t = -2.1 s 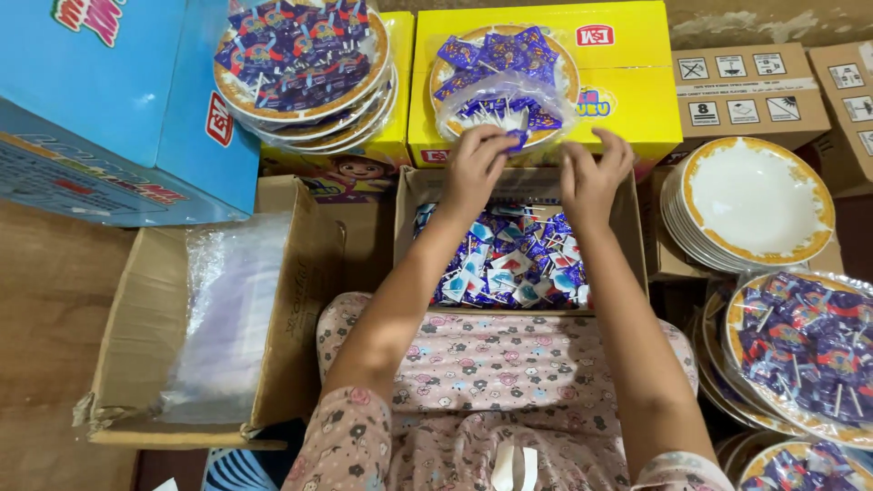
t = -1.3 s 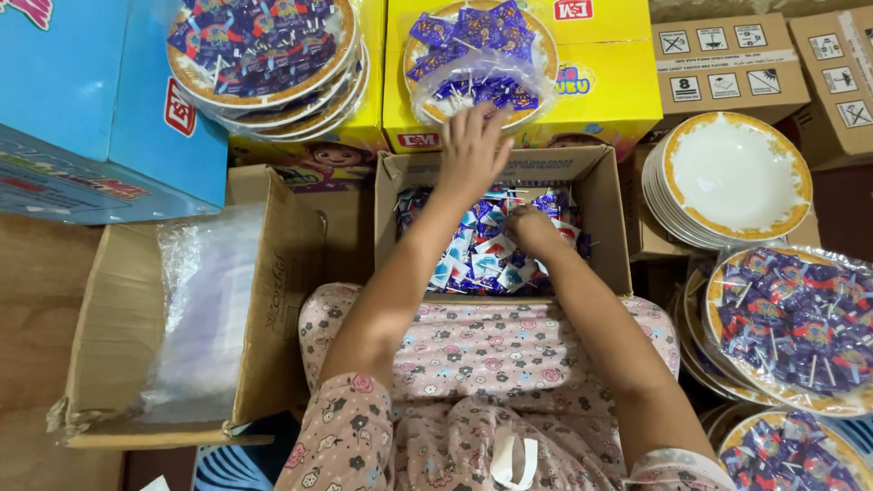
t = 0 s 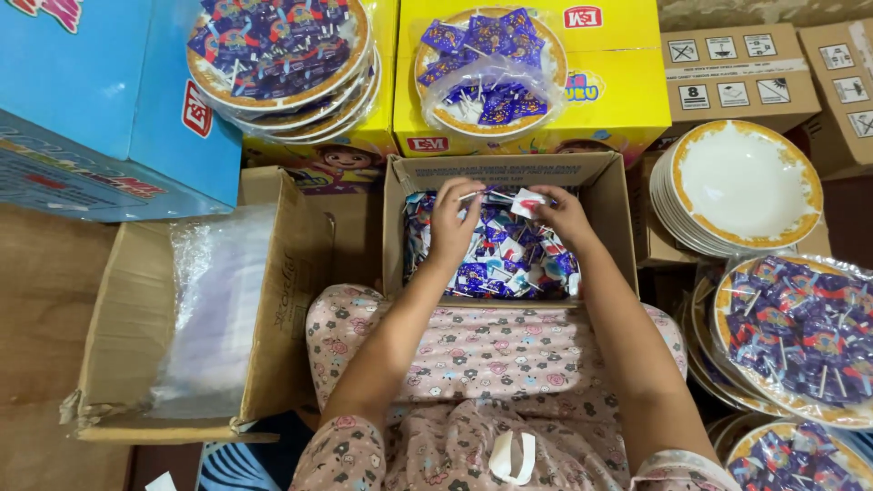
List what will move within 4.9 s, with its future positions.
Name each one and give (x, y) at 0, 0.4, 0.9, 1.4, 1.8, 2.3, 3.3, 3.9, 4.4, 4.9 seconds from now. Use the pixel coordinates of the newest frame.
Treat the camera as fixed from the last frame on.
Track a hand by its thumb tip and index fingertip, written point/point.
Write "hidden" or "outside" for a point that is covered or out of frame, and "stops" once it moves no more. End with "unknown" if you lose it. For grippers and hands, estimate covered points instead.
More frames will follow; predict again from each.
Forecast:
purple wrapped lollipop: (472, 196) (442, 158) (449, 124) (466, 122) hidden hidden hidden hidden hidden hidden
purple wrapped lollipop: (527, 203) (551, 165) (489, 119) (491, 114) hidden hidden hidden hidden hidden hidden
purple wrapped lollipop: hidden hidden hidden hidden hidden hidden hidden (533, 124) (508, 117) hidden
left hand: (477, 194)/(482, 186) (446, 171)/(444, 138) (445, 138)/(450, 127) (454, 137)/(459, 117) (487, 140)/(483, 116) (495, 144)/(493, 112) (509, 267)/(502, 262) (509, 261)/(507, 256) (522, 270)/(522, 261) (519, 213)/(524, 210)
right hand: (531, 208)/(531, 188) (566, 173)/(573, 161) (498, 127)/(493, 126) (488, 137)/(482, 123) (540, 183)/(536, 175) (560, 222)/(559, 214) (542, 255)/(542, 252) (542, 126)/(548, 123) (507, 111)/(512, 118) (521, 175)/(536, 155)

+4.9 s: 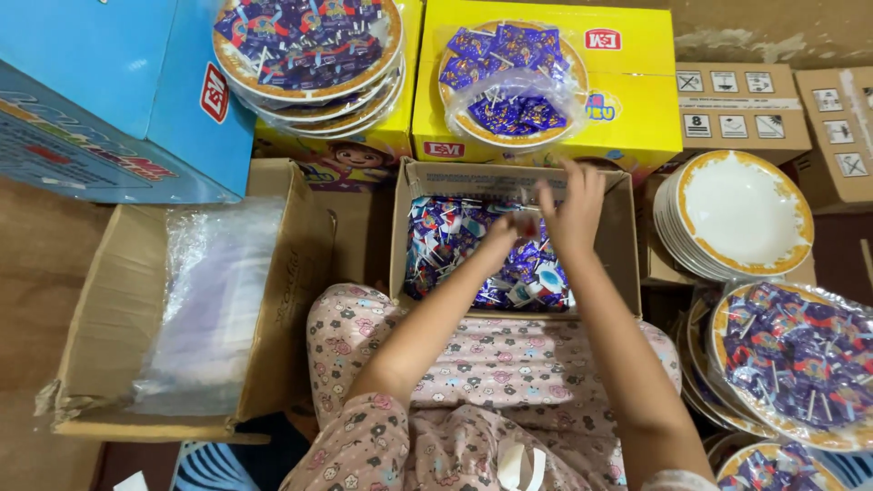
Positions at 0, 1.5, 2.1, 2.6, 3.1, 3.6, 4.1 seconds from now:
purple wrapped lollipop: hidden hidden hidden (488, 224) (464, 126) (474, 110) hidden
left hand: (530, 219)/(534, 217) (432, 223)/(432, 221) (458, 212)/(455, 215) (493, 222)/(493, 205) (450, 127)/(463, 112) (459, 121)/(470, 111) (463, 134)/(467, 126)
right hand: (541, 181)/(558, 163) (472, 231)/(464, 226) (477, 262)/(471, 259) (472, 264)/(469, 262) (474, 266)/(468, 261) (477, 264)/(472, 263) (472, 226)/(472, 215)

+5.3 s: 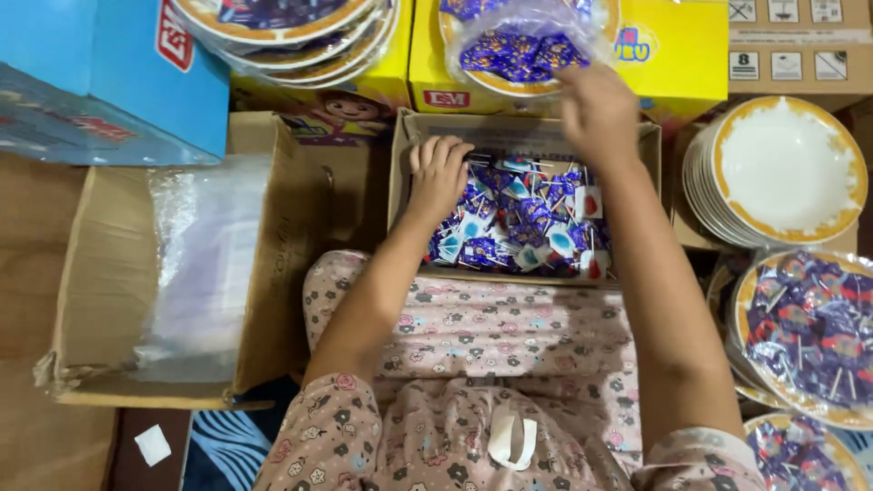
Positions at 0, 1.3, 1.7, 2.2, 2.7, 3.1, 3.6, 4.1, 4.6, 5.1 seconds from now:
purple wrapped lollipop: hidden (578, 180) (621, 84) hidden hidden hidden hidden hidden hidden hidden
purple wrapped lollipop: hidden hidden (497, 96) (521, 66) hidden hidden hidden hidden hidden hidden
left hand: (465, 165)/(470, 148) (545, 233)/(552, 225) (485, 97)/(466, 74) (504, 74)/(513, 58) (546, 80)/(550, 59) (494, 160)/(500, 154) (452, 187)/(461, 178) (452, 204)/(454, 189) (453, 215)/(454, 188) (470, 173)/(470, 163)
right hand: (579, 87)/(553, 74) (581, 200)/(574, 179) (628, 90)/(638, 76) (574, 56)/(578, 57) (571, 71)/(572, 64) (558, 168)/(558, 164) (499, 212)/(488, 213) (492, 221)/(486, 212) (492, 229)/(480, 214) (523, 188)/(536, 172)

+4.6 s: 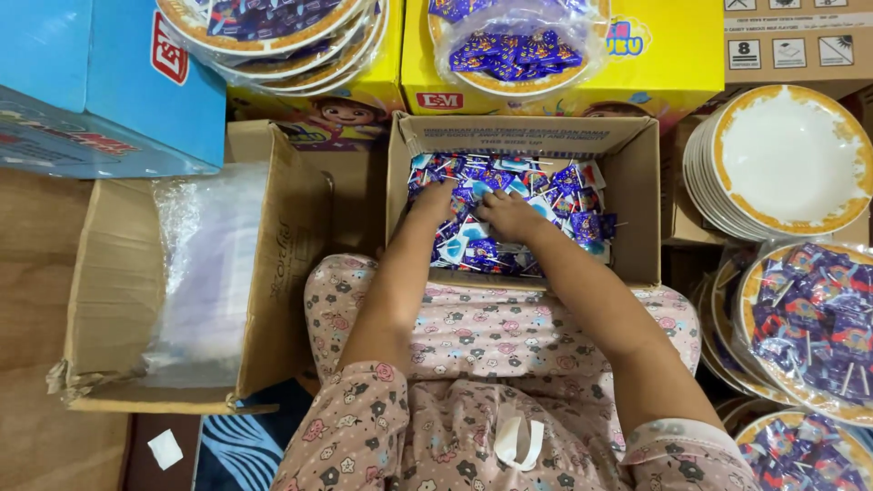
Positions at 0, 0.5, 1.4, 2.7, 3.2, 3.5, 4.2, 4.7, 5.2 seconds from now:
purple wrapped lollipop: hidden hidden hidden hidden hidden hidden (563, 174) (586, 122) (559, 59)
purple wrapped lollipop: hidden hidden hidden hidden hidden hidden (498, 198) (505, 190) (504, 144)
left hand: (452, 215)/(452, 188) (467, 171)/(467, 162) (460, 180)/(460, 183) (492, 75)/(512, 42) (504, 176)/(515, 177) (483, 211)/(490, 207) (496, 201)/(497, 184) (501, 194)/(510, 187) (492, 152)/(493, 140)
right hand: (491, 227)/(478, 213) (520, 186)/(533, 169) (485, 201)/(480, 192) (586, 164)/(581, 154) (580, 216)/(589, 212) (562, 226)/(567, 218) (541, 197)/(544, 183) (604, 138)/(602, 136) (568, 80)/(567, 53)

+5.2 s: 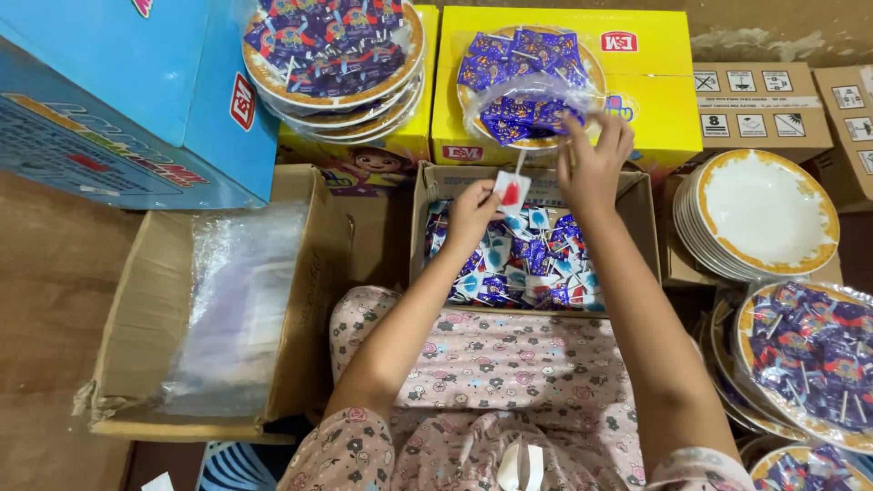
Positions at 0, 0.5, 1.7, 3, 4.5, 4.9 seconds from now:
clear plastic bag: (532, 91) (532, 91) (517, 115) (537, 118) stops
purple wrapped lollipop: (511, 190) (565, 127) hidden hidden hidden hidden
left hand: (501, 196)/(501, 186) (508, 184)/(507, 164) (483, 164)/(469, 147) (492, 112)/(492, 129) (506, 104)/(489, 105) (455, 193)/(455, 165)
right hand: (567, 137)/(566, 116) (583, 141)/(578, 129) (502, 148)/(510, 133) (587, 133)/(607, 100) (595, 206)/(607, 204) (599, 202)/(606, 195)

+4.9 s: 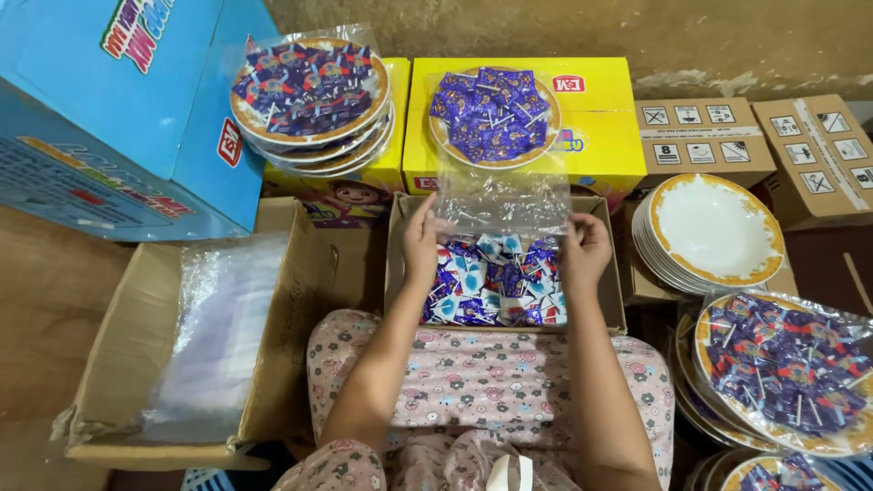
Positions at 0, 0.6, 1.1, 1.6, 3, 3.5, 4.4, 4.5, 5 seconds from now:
gold-rimmed plate of purple lollipops: (494, 117) (494, 117) (494, 117) (498, 129) (309, 61) (313, 74) (282, 71) stops
clear plastic bag: (498, 154) (496, 163) (497, 167) (501, 141) (309, 59) (313, 74) (280, 68) stops
empty gold-rimmed white plate: (715, 230) (715, 230) (715, 230) (715, 230) (715, 230) (715, 230) (715, 230) (715, 230) (675, 222)
left hand: (432, 220)/(430, 195) (431, 247)/(421, 261) (431, 271)/(418, 241) (456, 155)/(455, 167) (243, 94)/(230, 81) (238, 91)/(204, 103) (450, 172)/(437, 145) (520, 188)/(516, 170) (630, 234)/(601, 205)
right hand: (564, 224)/(569, 218) (571, 256)/(576, 255) (569, 250)/(571, 228) (540, 156)/(546, 164) (370, 84)/(359, 57) (343, 72)/(385, 43) (645, 154)/(671, 130) (693, 189)/(726, 167) (702, 255)/(733, 249)

